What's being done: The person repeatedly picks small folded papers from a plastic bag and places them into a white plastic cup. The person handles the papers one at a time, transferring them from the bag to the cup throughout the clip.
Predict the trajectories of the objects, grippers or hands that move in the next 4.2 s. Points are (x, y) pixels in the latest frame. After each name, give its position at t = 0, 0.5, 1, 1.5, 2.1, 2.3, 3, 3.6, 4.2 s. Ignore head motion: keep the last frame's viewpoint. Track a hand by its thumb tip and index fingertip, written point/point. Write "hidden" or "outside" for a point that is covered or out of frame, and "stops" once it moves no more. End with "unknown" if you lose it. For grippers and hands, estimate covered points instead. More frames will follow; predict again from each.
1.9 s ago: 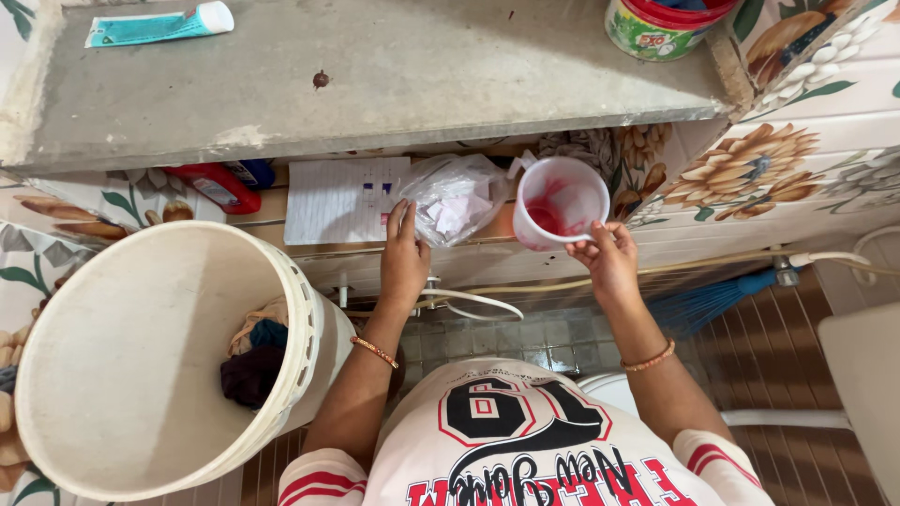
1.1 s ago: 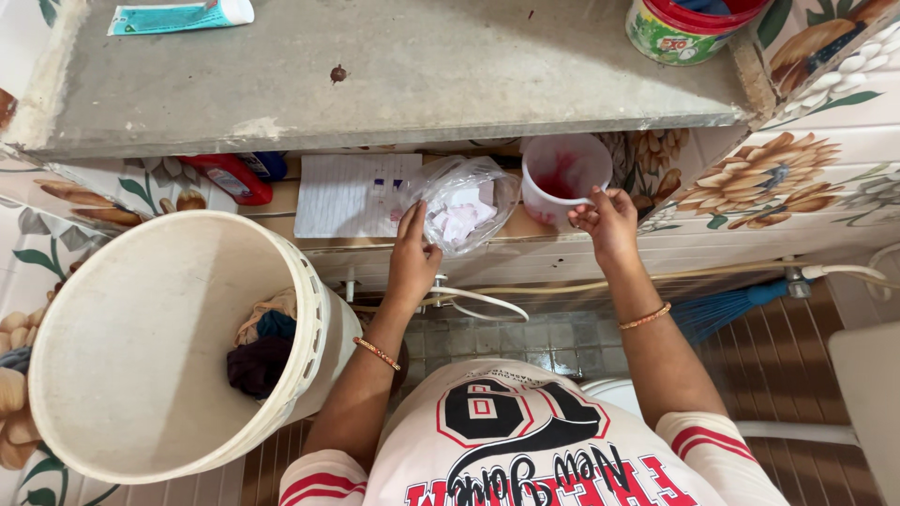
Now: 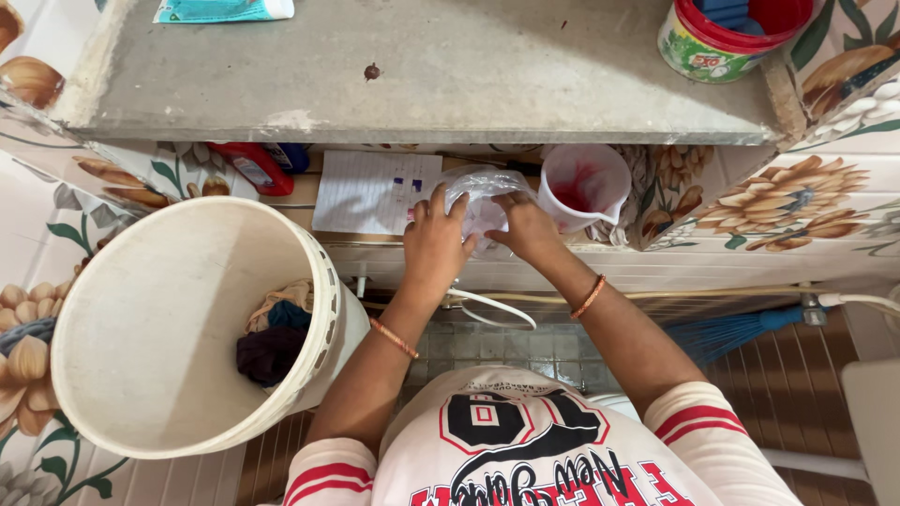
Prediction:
small folded paper: hidden (486, 220) (530, 201) (590, 178) hidden hidden hidden hidden hidden
left hand: (476, 236)/(468, 190) (497, 134)/(489, 99) (499, 148)/(506, 85) (498, 153)/(503, 85) stops
right hand: (491, 238)/(495, 199) (500, 218)/(502, 208) (549, 201)/(552, 196) (614, 173)/(615, 166) (600, 185)/(599, 177) (526, 218)/(527, 209) (489, 230)/(495, 208) (496, 220)/(502, 214) (600, 183)/(606, 161)

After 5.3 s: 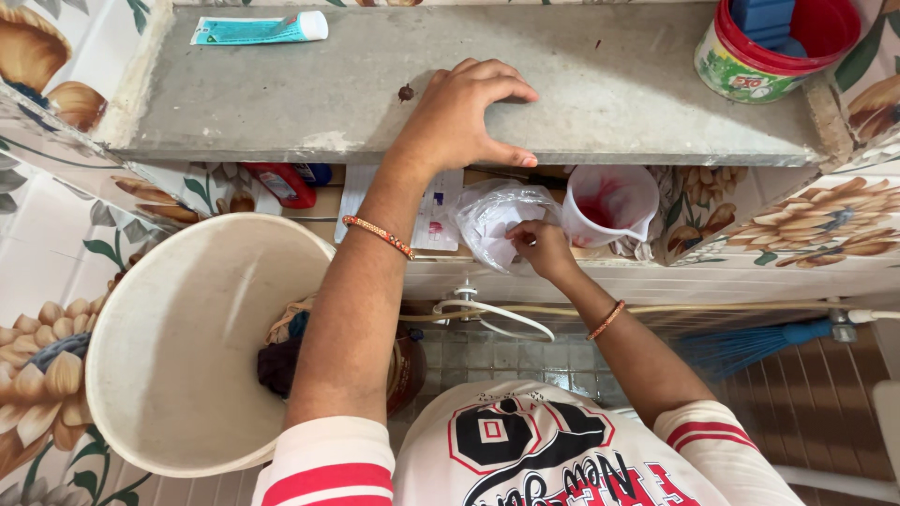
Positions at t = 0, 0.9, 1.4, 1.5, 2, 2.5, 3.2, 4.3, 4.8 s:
small folded paper: hidden (583, 194) (590, 211) stops
small folded paper: hidden hidden hidden hidden hidden (530, 251) (611, 189) hidden hidden
right hand: (515, 244)/(511, 236) (607, 209)/(602, 202) (636, 211)/(635, 202) (615, 219)/(614, 210) (531, 262)/(532, 239) (541, 256)/(538, 241) (635, 208)/(633, 199) (508, 248)/(499, 238) (516, 253)/(506, 241)

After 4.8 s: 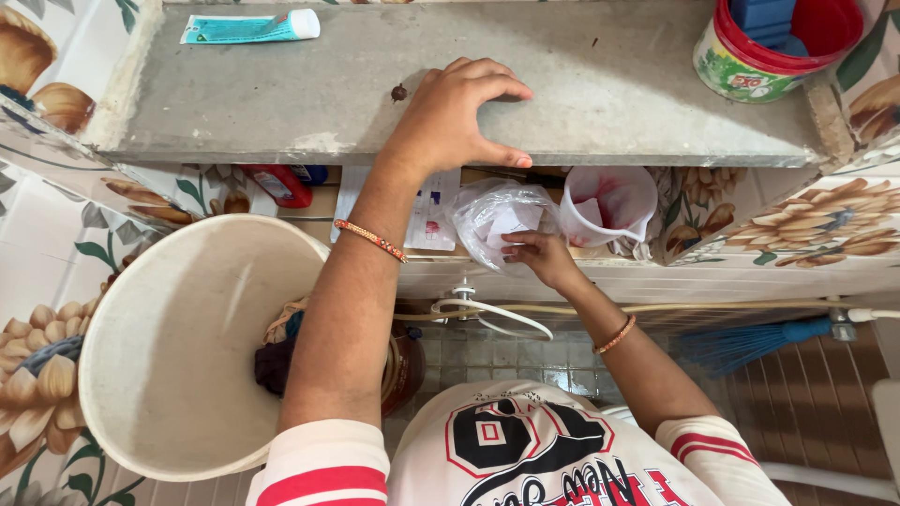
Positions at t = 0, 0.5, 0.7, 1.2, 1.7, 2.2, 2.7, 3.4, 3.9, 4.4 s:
small folded paper: (503, 229) (604, 181) (605, 185) hidden hidden hidden hidden hidden hidden hidden
small folded paper: hidden hidden hidden hidden hidden (510, 233) (593, 186) hidden hidden hidden
right hand: (514, 252)/(505, 240) (602, 223)/(599, 200) (620, 217)/(621, 195) (564, 241)/(562, 225) (508, 261)/(507, 242) (518, 242)/(522, 239) (605, 204)/(611, 202) (547, 235)/(548, 226) (515, 259)/(503, 240) (509, 257)/(500, 232)

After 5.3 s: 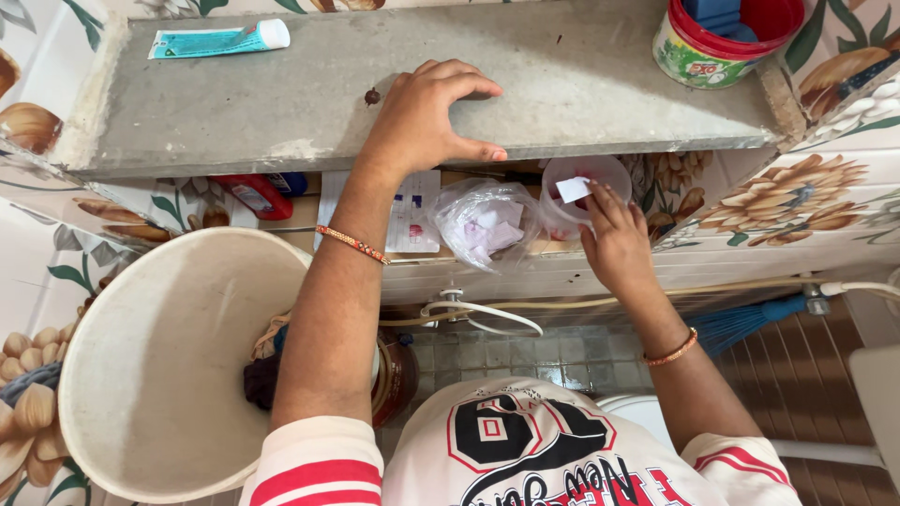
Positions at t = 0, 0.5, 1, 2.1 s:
right hand: (583, 228)/(588, 193) (580, 228)/(584, 201) (514, 251)/(511, 239) (493, 258)/(476, 235)

